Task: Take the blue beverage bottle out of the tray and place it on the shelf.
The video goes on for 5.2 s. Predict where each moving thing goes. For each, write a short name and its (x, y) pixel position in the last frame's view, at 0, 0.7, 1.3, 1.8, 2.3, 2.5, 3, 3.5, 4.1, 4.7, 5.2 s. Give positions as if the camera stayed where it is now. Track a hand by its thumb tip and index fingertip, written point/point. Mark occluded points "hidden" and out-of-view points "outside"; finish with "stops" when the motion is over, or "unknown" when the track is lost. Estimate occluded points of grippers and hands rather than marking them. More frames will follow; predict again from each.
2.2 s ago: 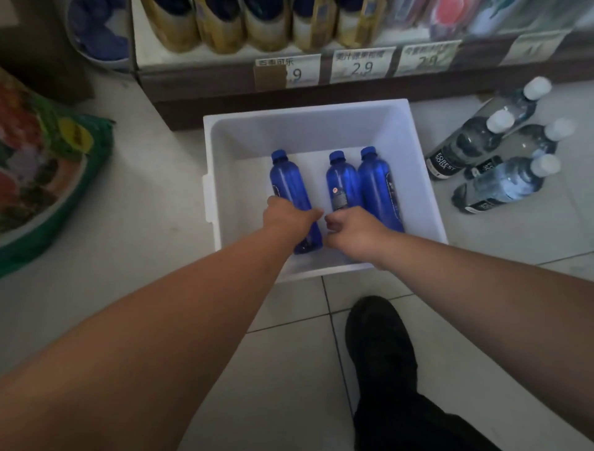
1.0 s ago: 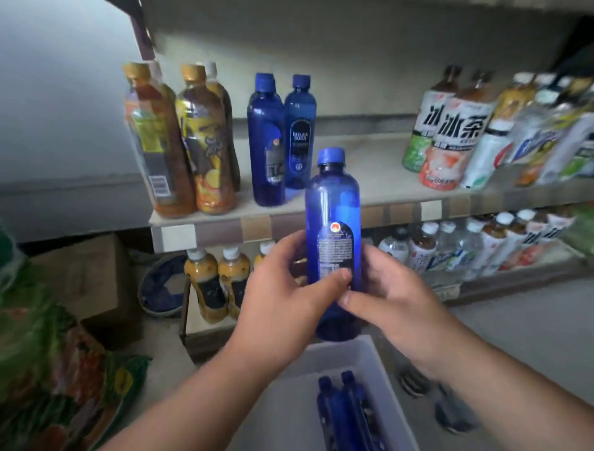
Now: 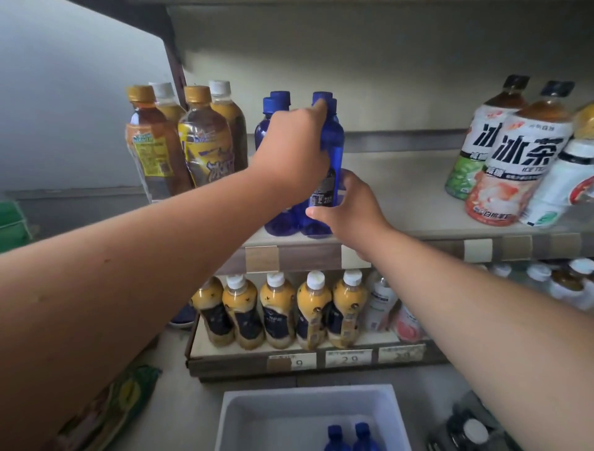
blue Bolsa Soda bottle: (336, 440) (336, 440) outside outside (353, 342) (390, 245) (393, 152) (354, 158) (356, 114) stops
blue Bolsa Soda bottle: (365, 439) (365, 439) (365, 439) (365, 439) (365, 439) (365, 439) (365, 439) (365, 439) (365, 439) (365, 439) outside
left hand: (307, 142)/(319, 122) (327, 427)/(329, 403) outside (327, 441)/outside (373, 332)/(370, 326) (414, 233)/(390, 160) (406, 113)/(410, 75) (358, 105)/(357, 88) (361, 207)/(363, 189) outside outside
right hand: (308, 209)/(318, 176) (357, 413)/(354, 403) outside outside (328, 423)/(339, 353) (366, 307)/(379, 263) (376, 192)/(383, 166) (345, 190)/(348, 168) (351, 232)/(351, 215) outside outside

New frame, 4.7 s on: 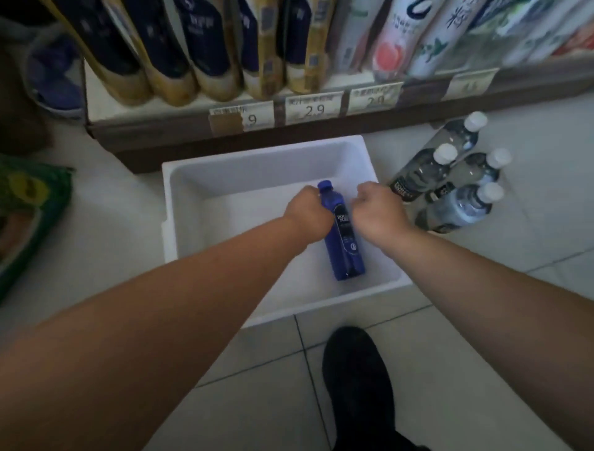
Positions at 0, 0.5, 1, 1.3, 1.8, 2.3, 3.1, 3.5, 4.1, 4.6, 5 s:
blue Bolsa Soda bottle: (341, 232) (334, 235) (358, 121) hidden hidden hidden outside outside outside outside outside
left hand: (328, 214)/(320, 198) (341, 241)/(333, 251) (345, 177)/(339, 149) outside unknown
right hand: (358, 204)/(360, 213) (328, 258)/(338, 257) (351, 193)/(360, 137) unknown

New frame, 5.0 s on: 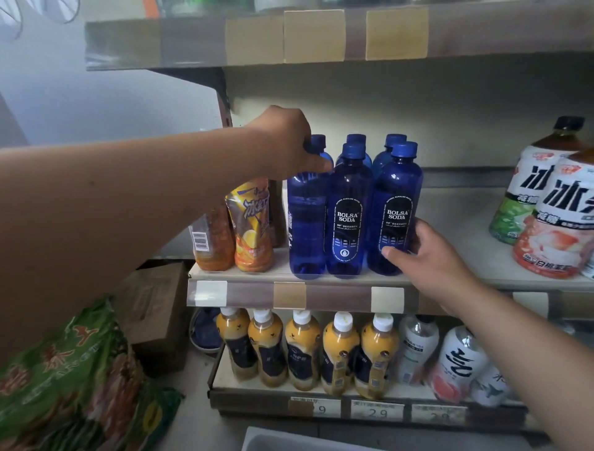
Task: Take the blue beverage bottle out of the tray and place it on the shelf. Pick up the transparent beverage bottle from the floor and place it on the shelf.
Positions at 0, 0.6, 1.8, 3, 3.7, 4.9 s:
blue Bolsa Soda bottle: (395, 210) (395, 227) stops
blue Bolsa Soda bottle: (308, 214) (308, 213) hidden hidden hidden (309, 268)
clear Forest Soda bottle: outside outside outside outside outside (445, 208)
left hand: (335, 162)/(298, 158) (327, 141)/(331, 141) (322, 163)/(324, 132) outside outside (462, 165)/(454, 153)
right hand: (381, 249)/(384, 225) (415, 178)/(393, 177) (401, 203)/(414, 169) outside outside (425, 238)/(444, 215)

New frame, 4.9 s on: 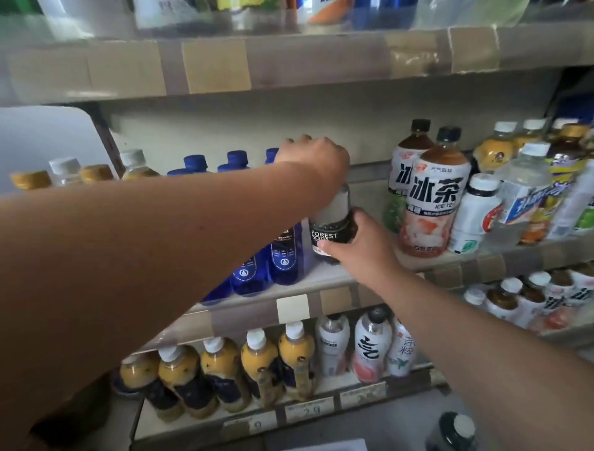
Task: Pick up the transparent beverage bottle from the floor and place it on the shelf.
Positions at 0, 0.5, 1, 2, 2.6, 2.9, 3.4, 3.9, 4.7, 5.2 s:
clear Forest Soda bottle: (331, 214) (314, 207) hidden hidden hidden hidden (306, 212) (306, 212) hidden hidden
clear Forest Soda bottle: outside outside outside outside outside outside (358, 346) (346, 199) (312, 209) (308, 216)
right hand: (317, 245)/(332, 219) (301, 230)/(313, 211) (317, 219)/(325, 220) outside/(468, 437) outside outside (356, 443)/(371, 380) (334, 271)/(352, 241) (309, 262)/(319, 239) (352, 320)/(364, 283)

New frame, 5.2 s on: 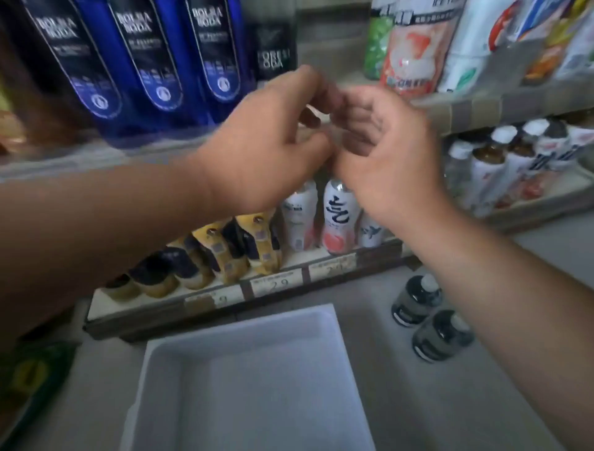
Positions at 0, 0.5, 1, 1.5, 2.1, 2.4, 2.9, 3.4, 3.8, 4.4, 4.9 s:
clear Forest Soda bottle: (458, 351) (458, 351) (451, 345) (440, 261) outside outside (312, 32) (313, 36) hidden hidden hidden
clear Forest Soda bottle: (416, 300) (416, 300) (416, 300) (416, 300) (416, 300) (416, 300) (416, 300) (416, 300) (416, 300) (421, 307) (426, 311)
left hand: (324, 131)/(336, 108) (418, 326)/(420, 297) (429, 358)/(437, 319) (451, 286)/(429, 214) outside outside unknown
right hand: (314, 141)/(332, 102) (446, 339)/(459, 315) (461, 327)/(466, 308) (449, 252)/(465, 190) (344, 9)/outside (325, 50)/(348, 3) (318, 60)/(329, 2) (313, 43)/(333, 35) (385, 219)/(395, 191) (421, 303)/(430, 278) (429, 300)/(437, 281)

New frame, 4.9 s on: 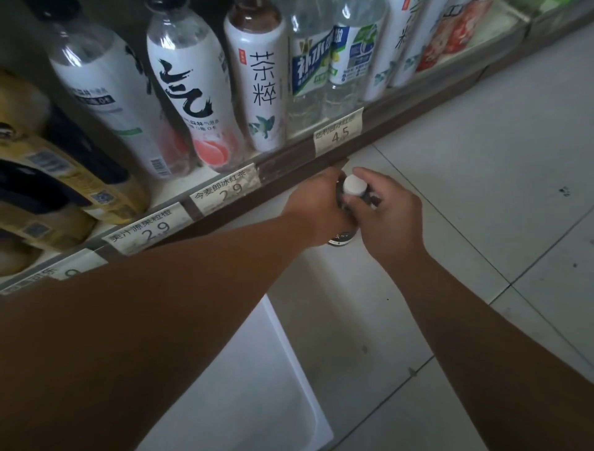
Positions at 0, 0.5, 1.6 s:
clear Forest Soda bottle: (346, 209) (267, 121) hidden
left hand: (357, 211)/(347, 180) (284, 64)/(254, 60) unknown
right hand: (347, 196)/(354, 170) (271, 223)/(299, 134) outside

